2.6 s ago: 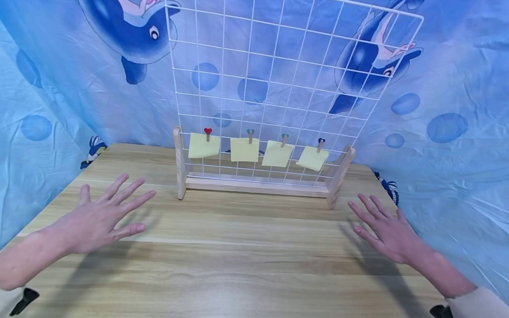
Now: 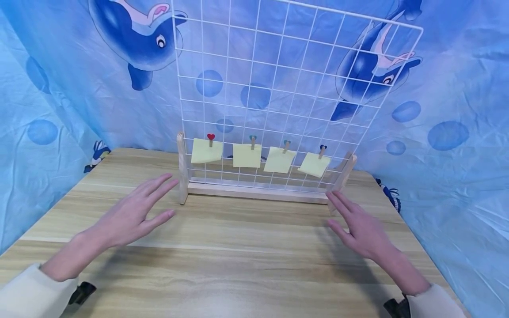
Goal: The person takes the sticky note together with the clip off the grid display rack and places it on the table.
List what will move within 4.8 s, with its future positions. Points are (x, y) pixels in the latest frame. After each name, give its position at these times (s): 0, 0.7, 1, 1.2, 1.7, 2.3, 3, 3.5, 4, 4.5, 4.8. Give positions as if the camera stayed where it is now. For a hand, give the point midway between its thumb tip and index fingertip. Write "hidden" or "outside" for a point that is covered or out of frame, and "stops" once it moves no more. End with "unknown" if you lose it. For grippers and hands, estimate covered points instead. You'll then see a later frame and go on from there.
left hand: (169, 197) (175, 191) (180, 189) (181, 186) (184, 180) (187, 174) (187, 167) (191, 161) (194, 158) (195, 162) (197, 162)
right hand: (325, 208) (305, 201) (294, 198) (286, 196) (259, 188) (233, 174) (215, 156) (203, 140) (203, 133) stops

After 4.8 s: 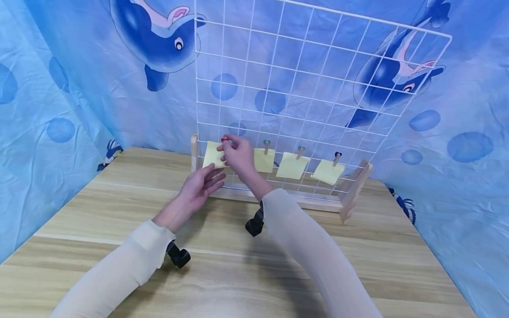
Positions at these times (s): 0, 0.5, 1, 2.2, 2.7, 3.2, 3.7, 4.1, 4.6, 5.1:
yellow sticky note: (215, 155) (216, 156) (216, 157) (215, 158) (215, 161) (209, 167) (203, 172) (199, 173) (194, 176) (183, 179)
wooden clip with red heart: (225, 140) (225, 140) (224, 140) (224, 136) (227, 140) (242, 161) (252, 175) (261, 186) (275, 192) (294, 195)
left hand: (210, 165) (210, 166) (210, 165) (208, 168) (205, 172) (199, 180) (192, 185) (190, 186) (183, 188) (172, 192)
right hand: (218, 137) (217, 139) (217, 139) (216, 133) (218, 137) (234, 157) (245, 175) (254, 184) (269, 190) (288, 194)

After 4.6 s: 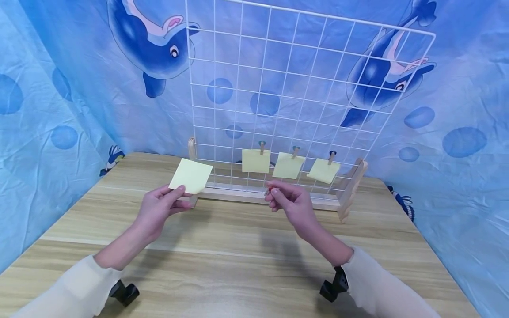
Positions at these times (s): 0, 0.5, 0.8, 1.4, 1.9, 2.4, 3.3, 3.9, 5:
yellow sticky note: (191, 177) (181, 180) (171, 184) (158, 190) (151, 196) (153, 202) (154, 216) stops
wooden clip with red heart: (270, 190) (289, 194) (303, 197) (328, 201) (347, 212) (360, 225) (365, 232) (364, 235) hidden
left hand: (181, 189) (169, 193) (157, 197) (141, 200) (133, 206) (131, 210) (135, 223) (132, 224) (134, 211)
right hand: (264, 188) (283, 192) (298, 196) (322, 200) (343, 211) (359, 224) (365, 232) (362, 234) (351, 223)

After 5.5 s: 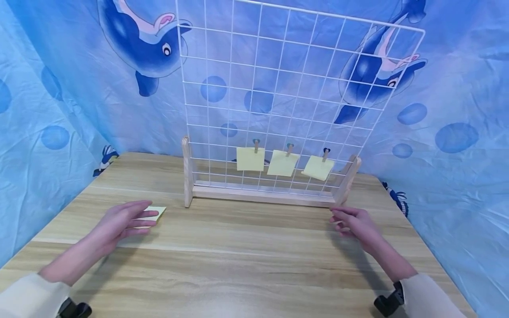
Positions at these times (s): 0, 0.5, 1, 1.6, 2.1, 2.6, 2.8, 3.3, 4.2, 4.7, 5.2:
left hand: (142, 204) (160, 198) (181, 193) (204, 187) (219, 174) (228, 166) (229, 163) (234, 158) (235, 162) stops
right hand: (329, 211) (312, 203) (295, 196) (278, 188) (269, 173) (259, 155) (256, 149) (250, 145) stops

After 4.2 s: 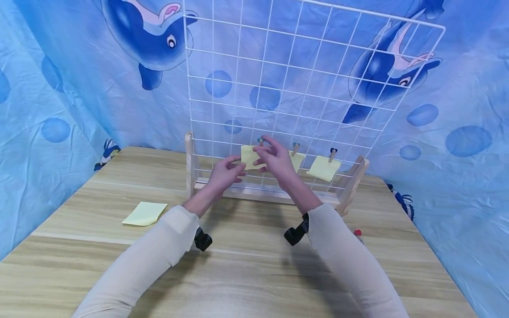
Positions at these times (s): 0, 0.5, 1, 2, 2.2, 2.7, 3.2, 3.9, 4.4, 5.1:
yellow sticky note: (251, 157) (252, 158) (253, 159) (254, 163) (254, 164) (245, 172) (234, 185) (209, 205) (200, 212) (189, 220)
wooden clip with teal heart: (261, 142) (261, 143) (261, 144) (263, 141) (263, 140) (267, 151) (277, 165) (289, 183) (314, 195) (373, 223)
left hand: (239, 161) (240, 162) (240, 163) (239, 167) (237, 168) (227, 177) (215, 189) (189, 208) (179, 214) (169, 220)
right hand: (255, 141) (254, 142) (256, 142) (257, 139) (258, 138) (260, 148) (272, 162) (286, 182) (310, 194) (372, 222)

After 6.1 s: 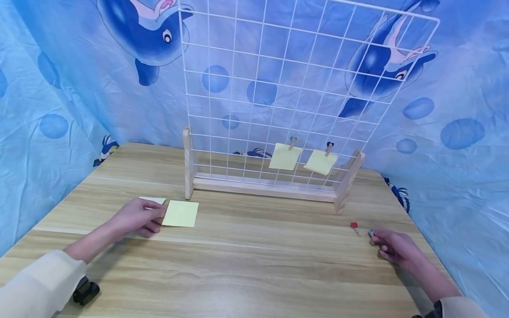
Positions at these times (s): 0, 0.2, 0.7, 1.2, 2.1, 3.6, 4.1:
left hand: (157, 213) (155, 211) (175, 192) (206, 179) (250, 168) (272, 164) (274, 165)
right hand: (371, 234) (372, 232) (368, 207) (338, 187) (309, 158) (289, 137) (287, 137)

